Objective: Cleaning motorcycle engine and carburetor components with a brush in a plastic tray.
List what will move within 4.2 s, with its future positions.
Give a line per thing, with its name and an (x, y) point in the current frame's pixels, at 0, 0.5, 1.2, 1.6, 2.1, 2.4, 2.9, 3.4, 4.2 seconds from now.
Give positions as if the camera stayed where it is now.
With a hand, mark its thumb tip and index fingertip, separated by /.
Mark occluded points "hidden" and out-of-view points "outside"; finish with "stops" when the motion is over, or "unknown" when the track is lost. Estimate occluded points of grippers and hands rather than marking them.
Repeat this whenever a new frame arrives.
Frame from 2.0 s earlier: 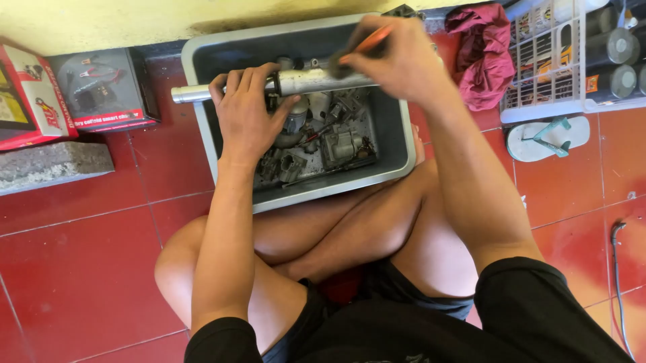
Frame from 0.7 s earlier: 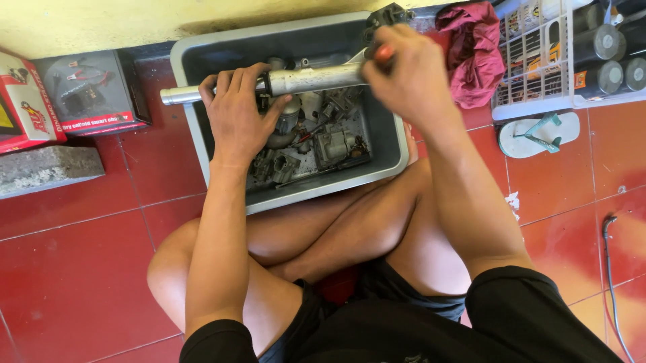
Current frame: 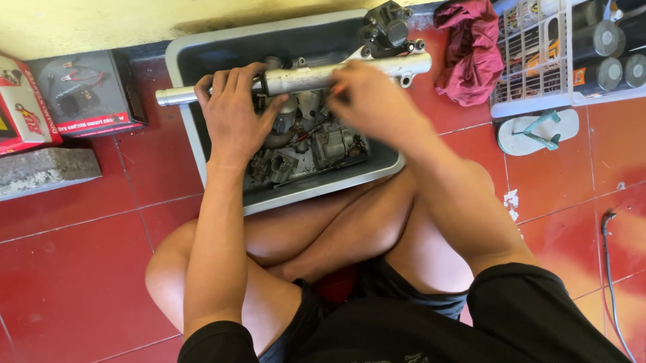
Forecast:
silver fork leg with brake caliper: (298, 79) (296, 83) (296, 82) (299, 82) (302, 73) (306, 67) (295, 68) stops
orange-handled brush: (338, 91) (417, 66) (450, 50) (443, 37) (444, 44) (441, 45) (455, 8) (341, 45) (317, 172)
left hand: (288, 92)/(263, 69) (283, 97)/(260, 72) (286, 95)/(262, 72) (167, 63)/(156, 73) (165, 90)/(174, 118) (150, 79)/(161, 90) (151, 85)/(166, 99) (154, 87)/(166, 99) (160, 82)/(172, 92)
right hand: (334, 99)/(338, 97) (399, 79)/(396, 81) (448, 56)/(461, 71) (426, 24)/(424, 43) (430, 28)/(433, 30) outside/(439, 36) outside (316, 28)/(342, 62) (307, 199)/(297, 175)

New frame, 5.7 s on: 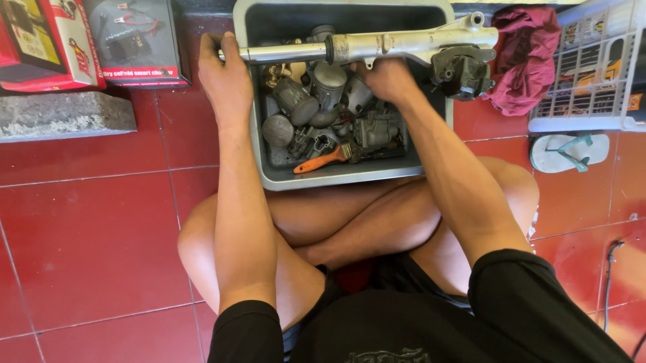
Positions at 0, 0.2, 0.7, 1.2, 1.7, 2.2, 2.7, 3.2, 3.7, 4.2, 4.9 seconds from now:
small dark metal tool: hidden hidden (480, 110) (520, 84) (499, 80) (491, 68) (561, 18) (507, 70) (502, 75) (504, 44) (361, 94)
left hand: (224, 36)/(231, 52) (225, 37)/(233, 49) (225, 35)/(229, 47) (220, 37)/(226, 53) (218, 36)/(224, 57) (215, 39)/(212, 28) (224, 38)/(213, 40) (369, 59)/(341, 31) (363, 56)/(340, 37) (364, 54)/(343, 29) (353, 110)/(366, 82)
right hand: (354, 66)/(361, 69) (365, 73)/(378, 79) (468, 114)/(463, 98) (519, 88)/(518, 76) (499, 84)/(497, 78) (492, 63)/(502, 86) (554, 28)/(551, 3) (522, 54)/(509, 59) (518, 53)/(505, 68) (518, 38)/(511, 46) (360, 104)/(363, 89)

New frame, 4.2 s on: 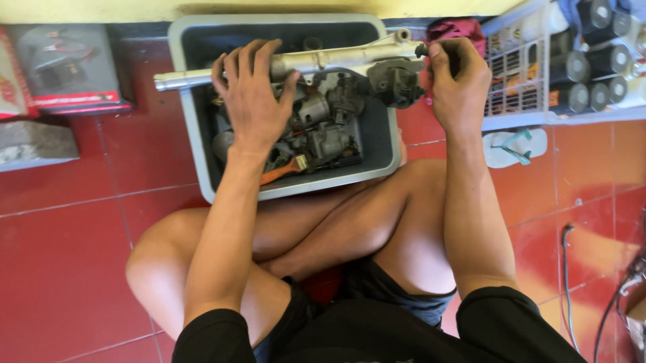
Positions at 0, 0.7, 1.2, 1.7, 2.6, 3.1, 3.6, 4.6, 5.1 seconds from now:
silver fork leg with brake caliper: (291, 64) (298, 64) (296, 64) (297, 64) (304, 62) stops
small dark metal tool: (426, 52) (303, 105) (430, 40) (332, 78) (340, 90) (335, 88) (330, 85) (321, 84) (285, 130)
rounded grey engine housing: (242, 117) (242, 117) hidden hidden (239, 110) (243, 108) (261, 114) (246, 108) (224, 112)
left hand: (299, 68)/(277, 46) (299, 121)/(307, 94) (271, 85)/(255, 60) (276, 84)/(257, 59) (270, 124)/(277, 120) (278, 129)/(279, 111) (297, 120)/(266, 104) (225, 94)/(252, 79) (207, 102)/(202, 87)
right hand: (436, 46)/(432, 54) (304, 115)/(303, 100) (419, 33)/(424, 41) (340, 85)/(339, 73) (349, 116)/(347, 111) (327, 119)/(329, 110) (329, 91)/(323, 81) (321, 90)/(316, 73) (279, 143)/(280, 134)

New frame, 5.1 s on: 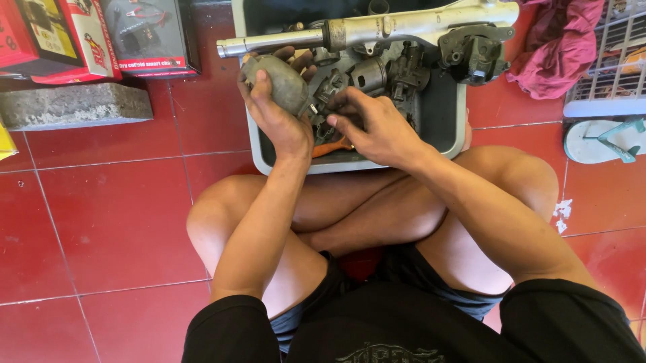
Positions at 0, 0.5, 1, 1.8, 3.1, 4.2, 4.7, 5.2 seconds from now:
small dark metal tool: (338, 105) (336, 106) (334, 105) (335, 103) (333, 106) (323, 107) stops
rounded grey engine housing: (279, 84) (278, 85) (285, 84) (292, 86) (290, 81) (289, 83) (291, 86) (296, 84)
left hand: (263, 73)/(259, 56) (261, 73)/(254, 56) (278, 76)/(261, 63) (284, 80)/(268, 68) (275, 70)/(272, 62) (270, 69)/(277, 60) (272, 73)/(281, 71) (279, 71)/(286, 70)
right hand: (330, 119)/(332, 110) (331, 118)/(330, 113) (326, 116)/(327, 107) (324, 113)/(328, 107) (324, 116)/(329, 104) (320, 121)/(334, 123) (321, 114)/(340, 124) (326, 114)/(338, 115)

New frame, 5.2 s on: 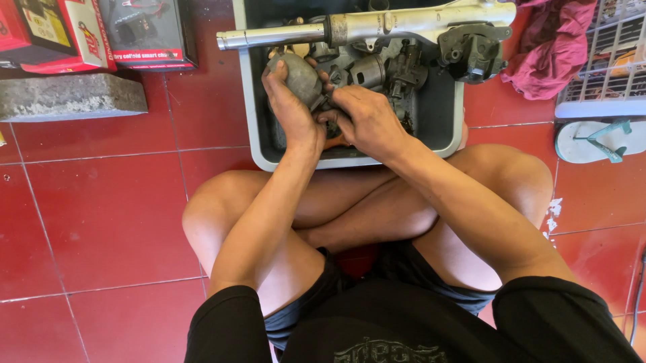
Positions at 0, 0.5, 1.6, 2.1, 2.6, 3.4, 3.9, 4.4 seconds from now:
small dark metal tool: (327, 101) (332, 101) (359, 106) (362, 95) (358, 95) (353, 93) (354, 85) (350, 92)
rounded grey engine housing: (298, 80) (299, 78) (291, 70) (297, 69) (299, 65) (306, 65) stops
left hand: (280, 66)/(287, 65) (284, 64)/(286, 62) (266, 49)/(287, 50) (283, 55)/(277, 50) (286, 61)/(271, 49) (317, 64)/(286, 45) (320, 66)/(281, 46) (313, 64)/(286, 41)
right hand: (327, 111)/(339, 112) (324, 107)/(327, 112) (357, 114)/(375, 118) (362, 102)/(350, 83) (348, 100)/(349, 90) (352, 82)/(361, 97) (349, 81)/(351, 73) (347, 83)/(361, 100)

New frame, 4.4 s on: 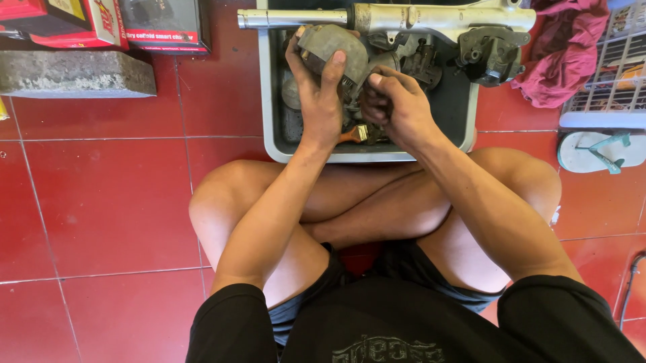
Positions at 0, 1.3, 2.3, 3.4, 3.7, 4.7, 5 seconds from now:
small dark metal tool: (371, 87) (377, 72) stops
rounded grey engine housing: (333, 53) (306, 46) (322, 51) (320, 51) (322, 53) (326, 56) (328, 57)
left hand: (340, 55)/(312, 31) (301, 42)/(283, 27) (319, 51)/(289, 30) (317, 54)/(288, 34) (324, 58)/(288, 35) (331, 63)/(293, 39) (331, 63)/(291, 40)
right hand: (370, 77)/(383, 95) (371, 77)/(379, 71) (378, 76)/(386, 77) (372, 78)/(373, 79) (371, 77)/(373, 81) (366, 79)/(369, 76) (370, 72)/(369, 88)

